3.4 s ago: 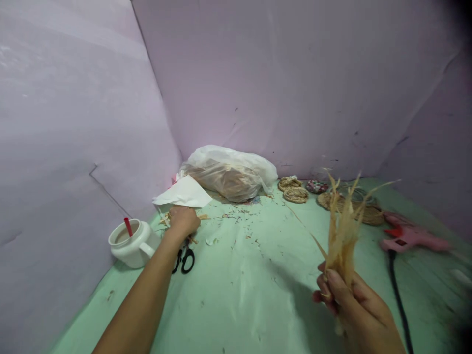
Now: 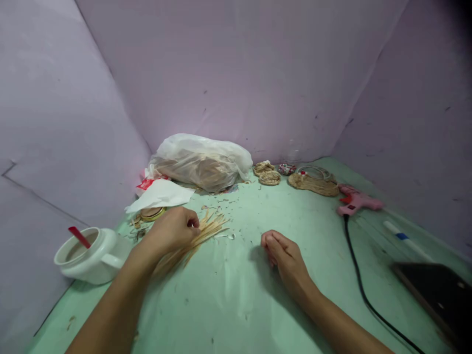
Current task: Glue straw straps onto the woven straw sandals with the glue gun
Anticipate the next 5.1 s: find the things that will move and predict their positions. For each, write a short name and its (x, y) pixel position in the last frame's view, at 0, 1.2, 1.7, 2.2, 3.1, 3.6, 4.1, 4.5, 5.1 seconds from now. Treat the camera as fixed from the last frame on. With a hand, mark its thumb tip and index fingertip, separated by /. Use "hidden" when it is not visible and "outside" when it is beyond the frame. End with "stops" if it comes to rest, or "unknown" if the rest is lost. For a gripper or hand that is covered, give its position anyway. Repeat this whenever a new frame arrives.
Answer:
white tissue paper: (161, 196) (161, 196) (160, 192) (172, 199) (164, 174) (158, 198) stops
large bundle of straw strips: (188, 244) (177, 221) (188, 243) (188, 243) (188, 243) (198, 229) (200, 238) (201, 245) (194, 236)
left hand: (196, 231)/(197, 233) (171, 233)/(174, 232) (159, 208)/(157, 204) (170, 213)/(168, 213) (170, 196)/(163, 192) (209, 233)/(196, 216) unknown
right hand: (264, 238)/(264, 252) (255, 242)/(260, 259) unknown

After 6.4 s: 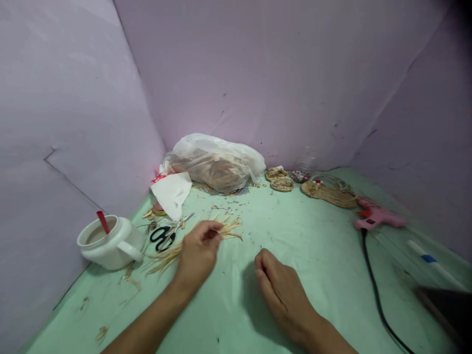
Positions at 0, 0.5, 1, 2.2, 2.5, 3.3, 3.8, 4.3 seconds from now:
small bunch of straw strips: hidden hidden (218, 195) (272, 284) (267, 281) (265, 277) (284, 284) (285, 289)
left hand: (221, 237)/(222, 231) (226, 218)/(227, 222) (223, 197)/(226, 198) (264, 240)/(260, 249) (281, 251)/(273, 255) (278, 257)/(265, 250) (277, 257)/(271, 249) (271, 258)/(265, 253)
right hand: (259, 269)/(260, 280) (271, 250)/(277, 273) (269, 247)/(259, 237) (271, 247)/(260, 245) (270, 249)/(262, 249) (274, 253)/(267, 254) (270, 255)/(266, 261) (268, 255)/(265, 273)

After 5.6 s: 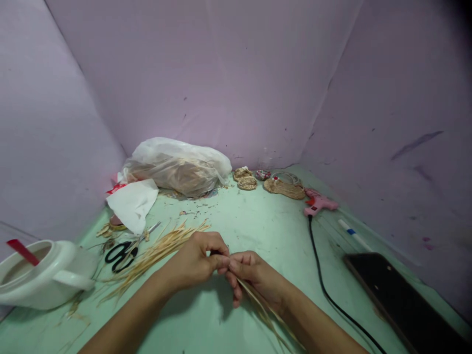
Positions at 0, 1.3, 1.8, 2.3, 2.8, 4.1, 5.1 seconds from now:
small bunch of straw strips: (252, 295) (249, 284) (250, 284) (250, 287) (251, 288) (236, 286) (233, 291)
left hand: (229, 259)/(230, 270) (176, 226)/(181, 230) (180, 244)/(185, 247) (166, 218)/(169, 224) (194, 239)/(195, 242) (236, 253)/(234, 259) (236, 248)/(229, 247)
right hand: (227, 261)/(222, 275) (235, 242)/(234, 251) (235, 242)/(233, 251) (234, 242)/(233, 251) (234, 243)/(233, 251) (235, 241)/(232, 250) (230, 246)/(232, 259)

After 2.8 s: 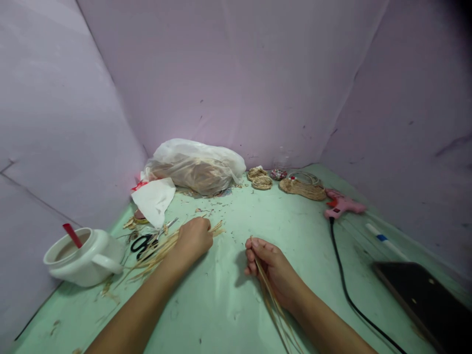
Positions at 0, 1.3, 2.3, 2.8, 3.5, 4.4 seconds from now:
small bunch of straw strips: (267, 285) (252, 282) (249, 286) (253, 285) (257, 287) (258, 287)
left hand: (210, 234)/(210, 237) (252, 250)/(249, 255) (252, 244)/(245, 243) (248, 241)/(239, 244) (248, 240)/(241, 245) (253, 245)/(247, 251)
right hand: (250, 239)/(249, 247) (251, 237)/(248, 247) (246, 242)/(247, 256) (243, 245)/(246, 257) (246, 242)/(254, 255) (247, 242)/(246, 242)

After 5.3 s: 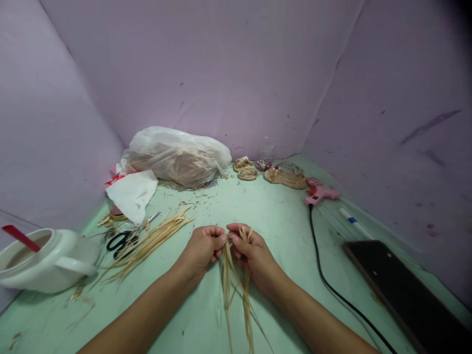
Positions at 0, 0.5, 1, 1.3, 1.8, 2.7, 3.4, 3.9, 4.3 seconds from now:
small bunch of straw strips: (236, 275) (235, 274) (236, 275) (238, 281) (239, 284) (249, 273) (251, 284) (245, 287) (246, 288)
left hand: (232, 235)/(227, 242) (237, 237)/(233, 241) (238, 238)/(235, 240) (243, 243)/(238, 239) (239, 240)/(238, 244) (233, 231)/(229, 235) (233, 245)/(230, 246) (233, 227)/(248, 237) (216, 224)/(224, 222)
right hand: (229, 238)/(228, 230) (225, 249)/(219, 230) (226, 256)/(216, 242) (226, 258)/(217, 243) (226, 258)/(218, 245) (234, 261)/(216, 234) (229, 249)/(224, 261) (223, 250)/(220, 264) (225, 249)/(228, 261)

